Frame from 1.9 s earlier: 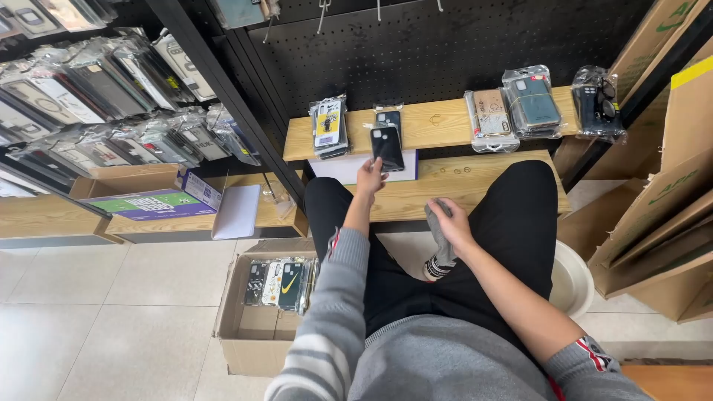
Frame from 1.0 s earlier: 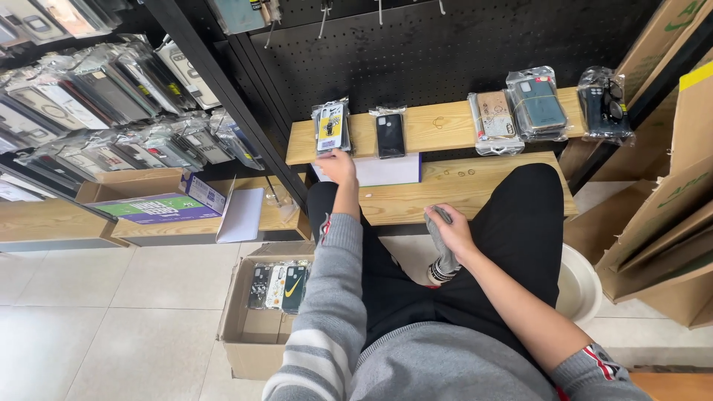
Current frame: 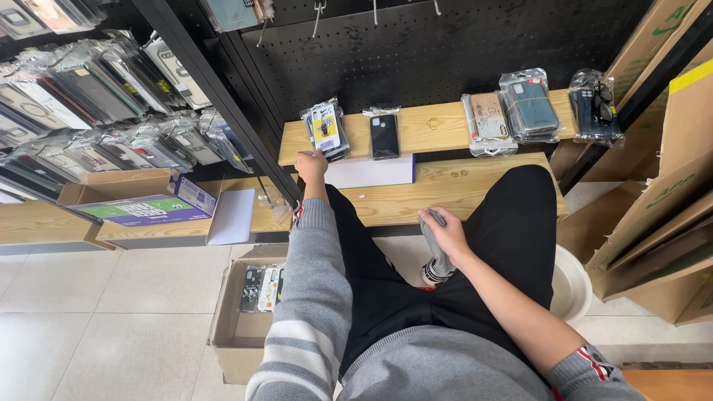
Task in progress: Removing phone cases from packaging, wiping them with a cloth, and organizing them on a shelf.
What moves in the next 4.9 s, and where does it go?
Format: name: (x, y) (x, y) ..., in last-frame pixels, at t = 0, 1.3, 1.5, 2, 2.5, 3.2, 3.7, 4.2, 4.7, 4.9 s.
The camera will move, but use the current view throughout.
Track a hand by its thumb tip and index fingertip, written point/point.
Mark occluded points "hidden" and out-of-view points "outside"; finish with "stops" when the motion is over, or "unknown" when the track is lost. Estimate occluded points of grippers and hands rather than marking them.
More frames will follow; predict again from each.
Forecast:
white and yellow printed phone case in clear wrapper: (324, 128) (417, 186) (420, 201) (399, 207) (401, 209) (418, 217) (402, 209) (419, 221) (393, 207) (392, 205)
gray cleaning cloth: (435, 238) (433, 240) (434, 244) (439, 219) (407, 227) (434, 207) (415, 226) (439, 208) (409, 235) (410, 235)
left hand: (318, 151)/(312, 157) (380, 204)/(382, 206) (391, 211)/(391, 204) (399, 208)/(387, 200) (389, 203)/(388, 199) (412, 206)/(413, 200) (387, 201)/(399, 201) (408, 209)/(423, 215) (378, 201)/(396, 203) (376, 199)/(393, 201)
right hand: (417, 212)/(419, 209) (423, 203)/(419, 203) (410, 212)/(413, 212) (433, 209)/(447, 189) (411, 232)/(400, 225) (426, 209)/(432, 193) (410, 230)/(405, 223) (434, 209)/(432, 200) (407, 242)/(402, 235) (408, 241)/(402, 235)

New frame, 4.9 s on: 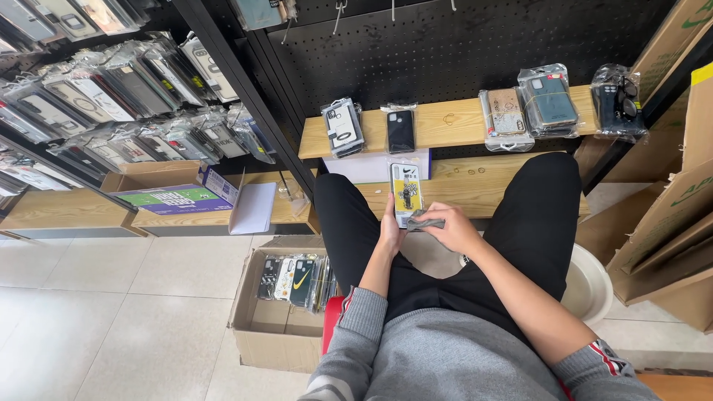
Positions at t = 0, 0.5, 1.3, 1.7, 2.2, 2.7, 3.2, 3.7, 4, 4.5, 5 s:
white and yellow printed phone case in clear wrapper: (408, 195) (431, 208) (434, 212) (427, 207) (437, 218) (418, 200) (421, 199) (422, 201) (421, 199) (434, 211) (439, 222)
gray cleaning cloth: (424, 223) (454, 199) (449, 202) (433, 213) (455, 196) (422, 226) (432, 207) (434, 207) (433, 207) (461, 195) (459, 196)
left hand: (392, 188)/(409, 191) (422, 196)/(436, 206) (426, 196)/(440, 209) (414, 196)/(423, 200) (424, 200)/(437, 205) (391, 187)/(419, 192) (409, 190)/(417, 197) (410, 191)/(420, 197) (408, 190)/(415, 197) (430, 197)/(440, 207) (448, 205)/(448, 210)
right hand: (422, 228)/(416, 222) (446, 200)/(444, 192) (442, 203)/(438, 194) (428, 213)/(423, 207) (450, 196)/(449, 188) (418, 231)/(413, 224) (431, 212)/(425, 204) (432, 213)/(428, 205) (430, 212)/(426, 204) (453, 193)/(455, 186) (448, 194)/(451, 189)

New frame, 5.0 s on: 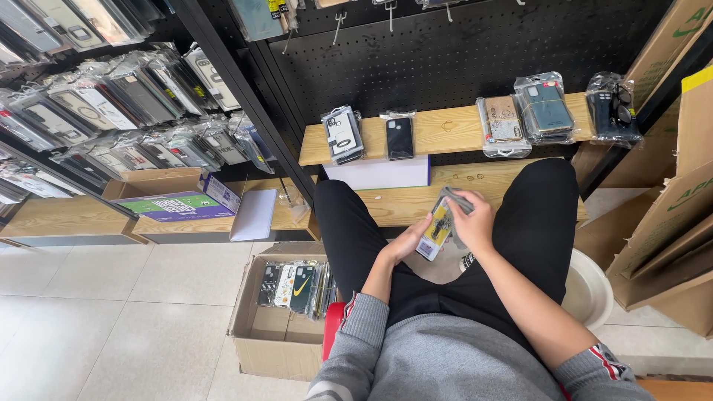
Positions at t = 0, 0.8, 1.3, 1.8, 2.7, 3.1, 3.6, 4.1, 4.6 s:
white and yellow printed phone case in clear wrapper: (438, 227) (433, 229) (427, 215) (437, 226) (439, 226) (438, 217) (432, 212) stops
gray cleaning cloth: (458, 202) (451, 205) (427, 229) (458, 201) (458, 201) (468, 197) (468, 196) (450, 202) (444, 205)
left hand: (447, 210)/(447, 215) (420, 199)/(446, 211) (394, 195)/(428, 206) (443, 205)/(447, 220) (454, 224)/(446, 212) (444, 226)/(439, 210) (442, 219)/(438, 206) (426, 202)/(427, 201) (422, 200)/(429, 205)
right hand: (447, 199)/(450, 194) (443, 206)/(442, 199) (418, 235)/(414, 229) (448, 199)/(451, 193) (449, 198)/(451, 192) (459, 190)/(462, 185) (459, 188)/(463, 184) (443, 202)/(443, 195) (439, 207)/(436, 198)

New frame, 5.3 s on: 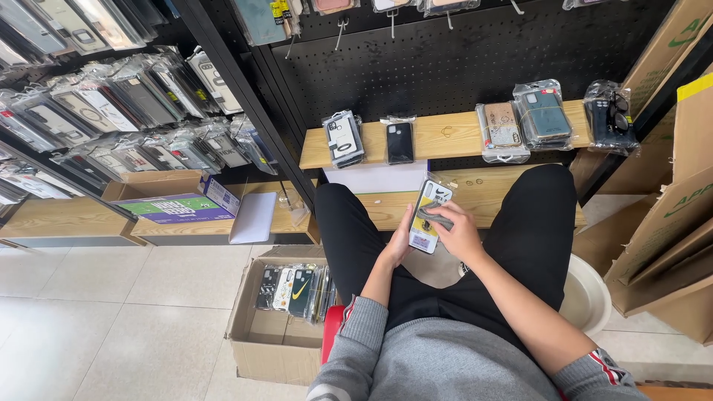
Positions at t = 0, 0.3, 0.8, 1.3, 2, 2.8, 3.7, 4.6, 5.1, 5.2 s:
white and yellow printed phone case in clear wrapper: (429, 217) (433, 220) (432, 220) (435, 222) (427, 216) (428, 219) (437, 234) (414, 207) (420, 211) (408, 206)
gray cleaning cloth: (436, 218) (442, 211) (437, 216) (450, 207) (428, 223) (430, 224) (449, 208) (441, 214) (446, 213) (435, 222)
left hand: (415, 200)/(424, 206) (417, 203)/(431, 211) (411, 201)/(432, 211) (413, 204)/(437, 214) (401, 200)/(427, 210) (399, 205)/(428, 217) (437, 206)/(449, 221) (413, 205)/(411, 204) (416, 207)/(415, 206) (404, 203)/(402, 203)
right hand: (431, 219)/(425, 211) (438, 212)/(433, 203) (431, 219)/(426, 212) (444, 207)/(440, 201) (425, 225)/(418, 219) (424, 225)/(419, 219) (444, 208)/(440, 202) (427, 214)/(431, 208) (433, 212)/(435, 205) (425, 221)/(422, 214)

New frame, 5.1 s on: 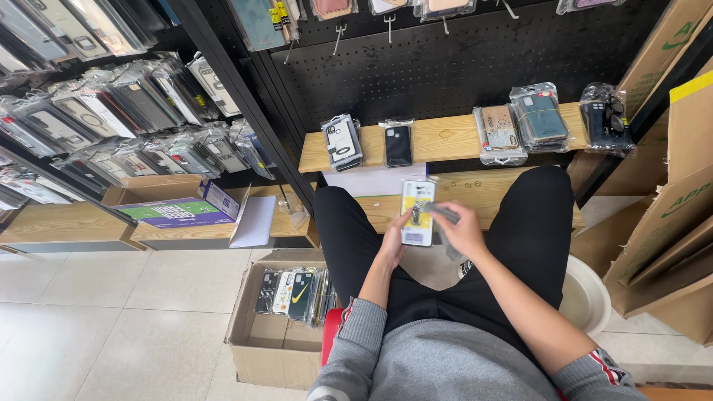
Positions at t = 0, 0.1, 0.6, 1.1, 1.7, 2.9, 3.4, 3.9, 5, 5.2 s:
white and yellow printed phone case in clear wrapper: (418, 213) (406, 209) (419, 215) (430, 231) (434, 231) (400, 209) (426, 221) (437, 239) (431, 232) (430, 234)
gray cleaning cloth: (443, 215) (433, 224) (420, 235) (445, 211) (456, 204) (431, 224) (453, 208) (452, 208) (429, 224) (433, 219)
left hand: (414, 209)/(413, 208) (402, 205)/(401, 205) (396, 201)/(420, 209) (425, 213)/(435, 226) (431, 216)/(438, 227) (407, 206)/(392, 201) (435, 221)/(422, 205) (458, 246)/(445, 221) (408, 205)/(433, 218) (412, 207)/(439, 220)
right hand: (431, 214)/(433, 207) (423, 223)/(420, 216) (416, 238)/(409, 230) (437, 211)/(436, 204) (448, 203)/(450, 197) (424, 226)/(421, 219) (444, 208)/(445, 201) (447, 207)/(447, 201) (425, 226)/(421, 219) (428, 222)/(424, 214)

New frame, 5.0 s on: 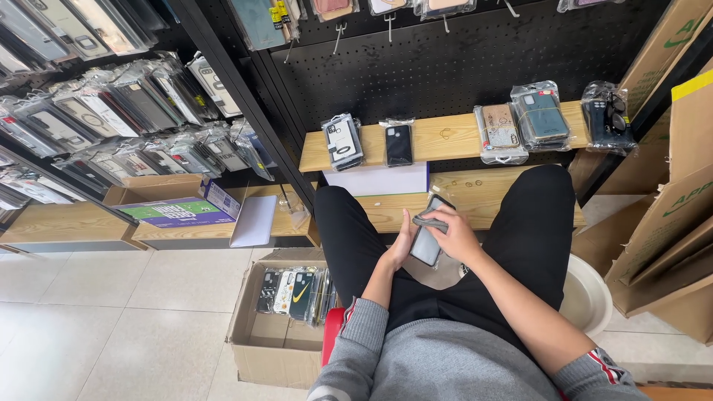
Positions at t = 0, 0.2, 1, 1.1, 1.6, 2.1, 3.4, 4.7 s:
white and yellow printed phone case in clear wrapper: (431, 231) (430, 233) (428, 226) (431, 232) (422, 222) (434, 237) (404, 210) (426, 221)
gray cleaning cloth: (430, 223) (433, 218) (427, 225) (439, 215) (422, 232) (452, 208) (423, 234) (455, 211)
left hand: (408, 204)/(434, 217) (413, 206)/(439, 219) (402, 198)/(426, 214) (407, 199)/(439, 213) (396, 205)/(420, 216) (416, 204)/(444, 218) (387, 195)/(400, 201) (422, 209)/(432, 217)
right hand: (426, 225)/(421, 218) (428, 221)/(425, 213) (420, 228)/(417, 222) (430, 219)/(429, 212) (414, 239)/(411, 231) (443, 209)/(444, 203) (416, 241)/(413, 233) (445, 203)/(449, 198)

